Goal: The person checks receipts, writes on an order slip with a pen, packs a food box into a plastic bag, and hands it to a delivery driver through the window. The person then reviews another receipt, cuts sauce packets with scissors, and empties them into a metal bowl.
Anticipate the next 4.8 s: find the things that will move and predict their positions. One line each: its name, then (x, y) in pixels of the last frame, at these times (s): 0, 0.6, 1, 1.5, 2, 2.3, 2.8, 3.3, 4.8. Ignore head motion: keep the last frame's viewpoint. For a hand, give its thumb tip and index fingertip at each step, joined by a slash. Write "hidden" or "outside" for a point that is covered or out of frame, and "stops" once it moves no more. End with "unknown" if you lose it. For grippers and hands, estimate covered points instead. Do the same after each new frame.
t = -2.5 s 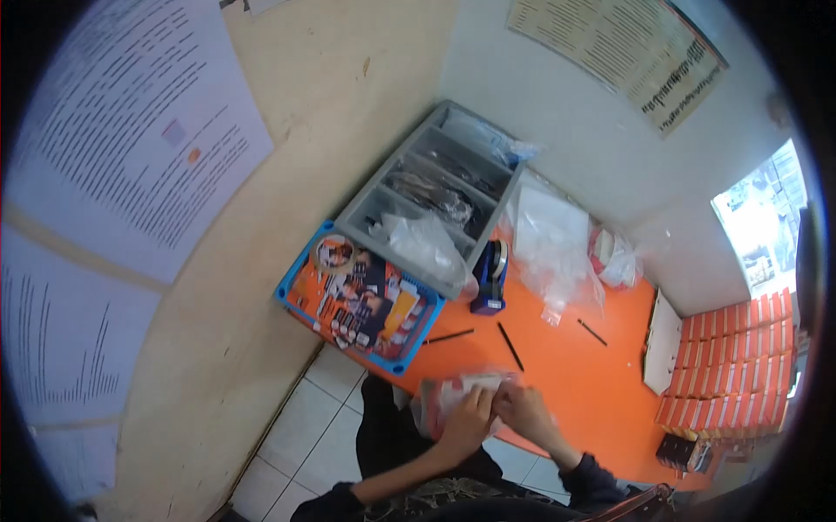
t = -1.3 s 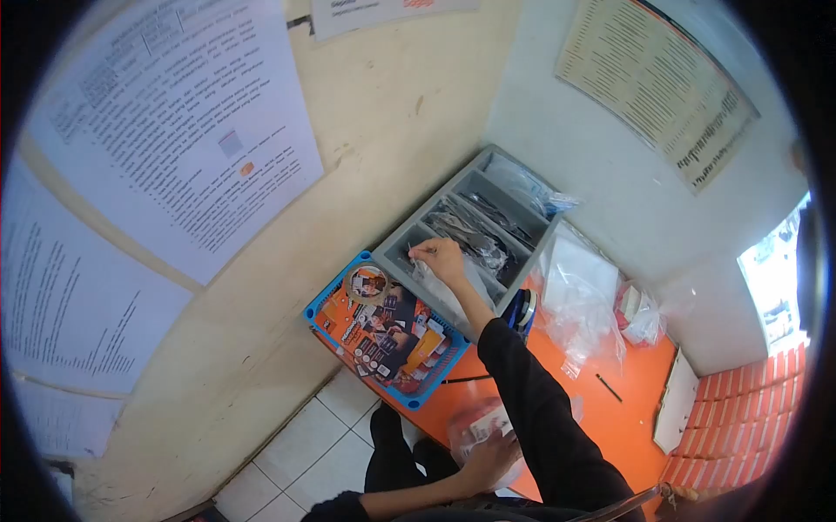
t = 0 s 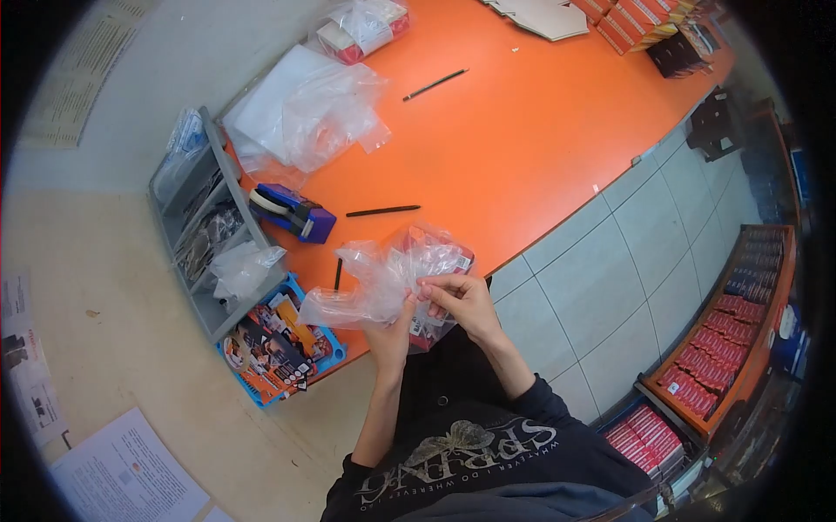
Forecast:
red food box in clear plastic bag: (415, 281) (406, 280) (403, 282) (398, 290) (409, 234) outside hidden hidden hidden
left hand: (410, 294)/(399, 284) (409, 291)/(399, 282) (408, 292)/(396, 283) (406, 296)/(389, 279) (448, 213)/(418, 204) outside unknown
right hand: (430, 284)/(423, 278) (418, 287)/(414, 278) (420, 280)/(410, 277) (416, 292)/(425, 285) (544, 150)/(530, 149) outside unknown

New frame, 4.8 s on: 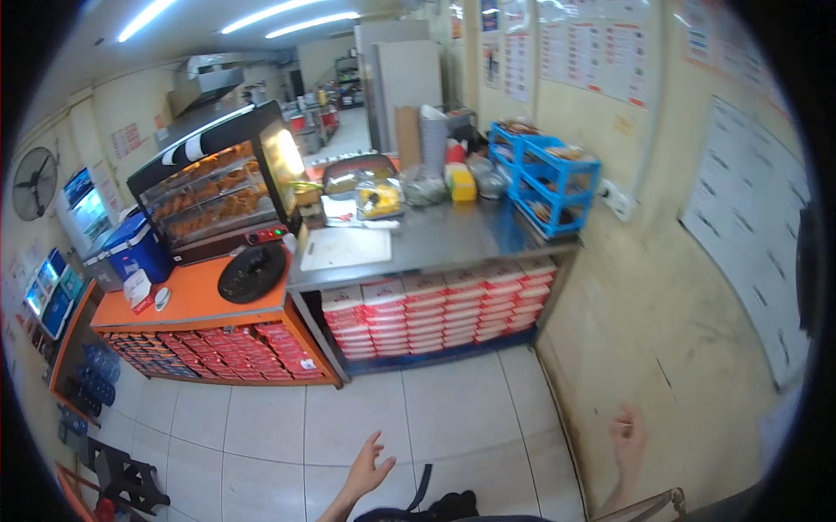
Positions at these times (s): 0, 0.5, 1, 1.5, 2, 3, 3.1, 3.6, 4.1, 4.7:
long white printed receipt: (290, 243) (290, 243) (291, 240) (255, 245) (225, 244) (228, 239) (230, 241) (227, 236) (227, 236) (204, 215)
left hand: (399, 460)/(383, 430) (341, 267)/(334, 263) (289, 226)/(289, 219) (246, 225)/(234, 213) (209, 244)/(194, 235) (211, 244)/(198, 233) (211, 244)/(199, 233) (213, 243)/(200, 233) (214, 243)/(202, 233) (201, 216)/(188, 207)
right hand: (611, 427)/(621, 406) (392, 231)/(388, 227) (334, 235)/(331, 238) (244, 214)/(244, 217) (209, 210)/(211, 211) (214, 207)/(216, 208) unknown

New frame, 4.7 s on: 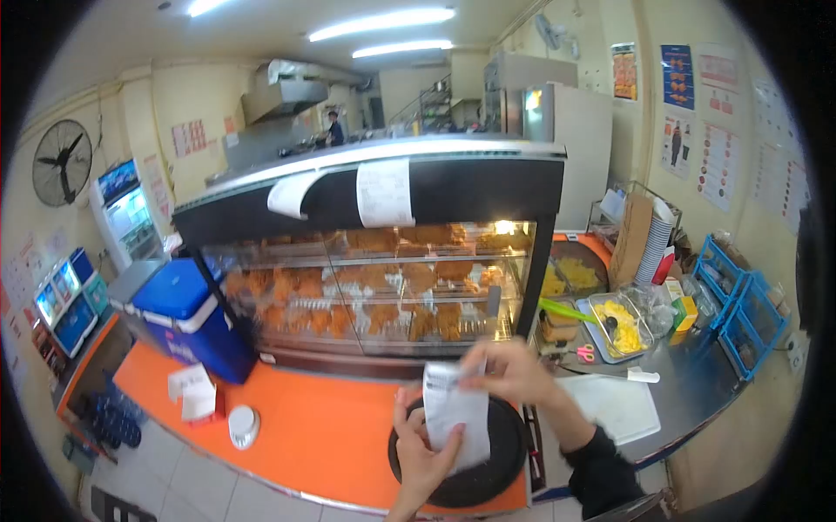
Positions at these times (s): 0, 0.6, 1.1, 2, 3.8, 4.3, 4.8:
long white printed receipt: (456, 415) (474, 194) (457, 184) (457, 184) hidden hidden hidden
small rectangular steel pan: hidden hidden hidden hidden (678, 204) (681, 196) (684, 188)
left hand: (459, 428)/(399, 391) (351, 371)/(339, 357) (385, 382)/(384, 376) (655, 498)/(657, 500) (682, 355)/(678, 346) unknown
right hand: (465, 370)/(465, 354) (456, 149)/(465, 144) (424, 286)/(424, 274) (703, 466)/(690, 450) (689, 219)/(688, 222) unknown

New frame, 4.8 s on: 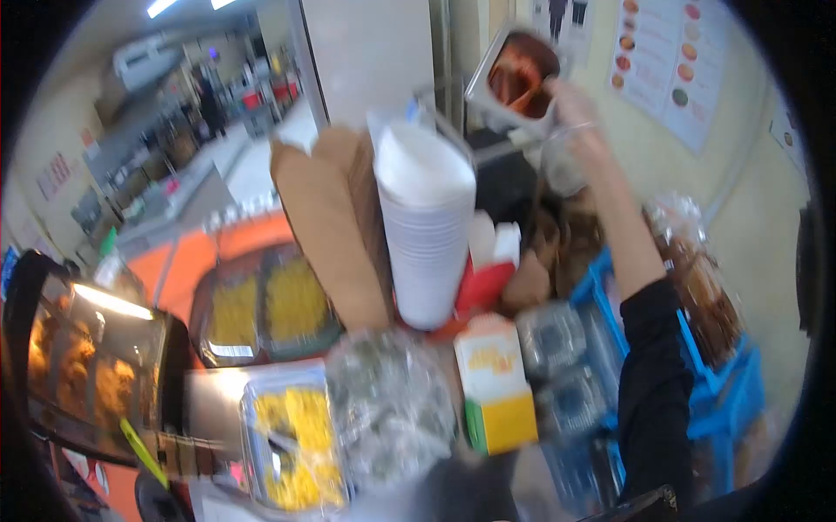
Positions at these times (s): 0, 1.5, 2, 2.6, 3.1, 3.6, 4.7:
small rectangular steel pan: (519, 76) outside stops
pink-handled scissors: (236, 472) (236, 472) (236, 472) (224, 466) outside outside outside
left hand: outside/(434, 513) outside outside outside outside outside outside
right hand: (567, 87)/(563, 91) outside (230, 480)/(233, 474) (225, 467)/(230, 458) outside unknown

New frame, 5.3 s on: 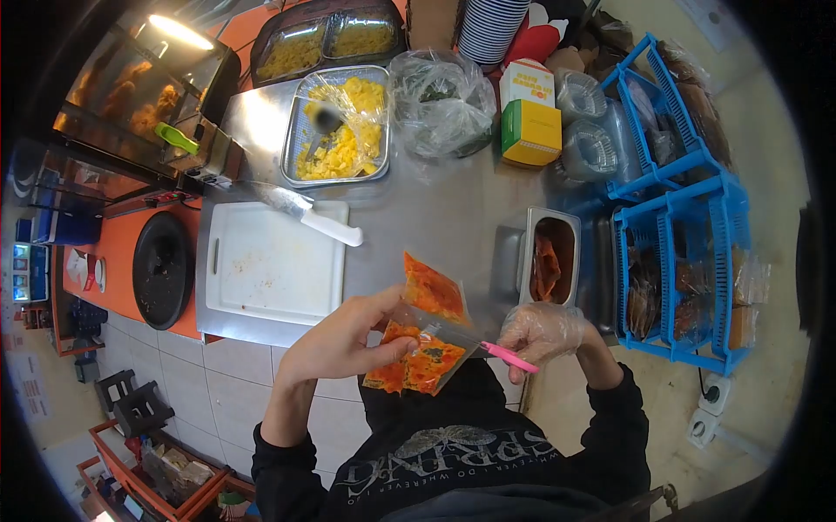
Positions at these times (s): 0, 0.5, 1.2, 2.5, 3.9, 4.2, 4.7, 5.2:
clear packet of orange sauce: (418, 356) (440, 357) (432, 352) (342, 318) (98, 410) (80, 400) (62, 384) (46, 337)
clear packet of red-orange sauce: (434, 288) (464, 288) (473, 291) (384, 271) hidden hidden hidden hidden
pink-handled scissors: (494, 350) (493, 344) (484, 336) (446, 289) hidden hidden hidden hidden
left hand: (417, 342)/(417, 315) (443, 344)/(444, 309) (442, 341)/(463, 307) (308, 317)/(310, 306) (101, 420)/(102, 416) (83, 404)/(84, 401) (63, 386)/(65, 385) (47, 339)/(48, 339)
right hand: (507, 383)/(519, 366) (502, 377)/(509, 362) (492, 370)/(500, 360) (364, 322)/(361, 308) (98, 414)/(102, 411) (79, 403)/(82, 401) (60, 383)/(61, 381) (46, 339)/(47, 335)

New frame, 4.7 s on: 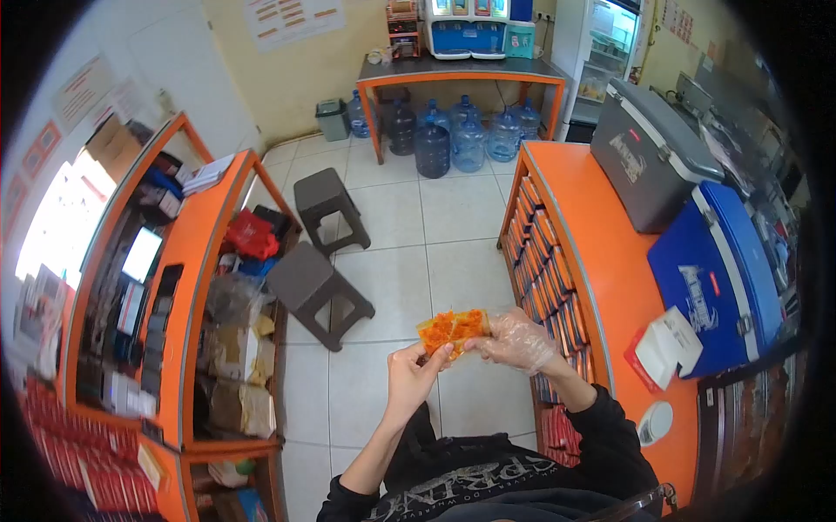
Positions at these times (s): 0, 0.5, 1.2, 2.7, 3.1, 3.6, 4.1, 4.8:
clear packet of orange sauce: (453, 331) (463, 109) (547, 63) (740, 161) (767, 208) (777, 243) (774, 247) (774, 251)
left hand: (448, 342)/(447, 342) (457, 110)/(456, 113) (543, 60)/(544, 62) (740, 161)/(741, 164) (768, 207)/(768, 209) (776, 242)/(775, 244) stops
right hand: (466, 340)/(466, 332) (460, 107)/(468, 111) (546, 62)/(545, 67) (742, 162)/(741, 165) (772, 221)/(772, 225) (779, 243)/(779, 246) (776, 247)/(774, 248) (774, 253)/(772, 255)

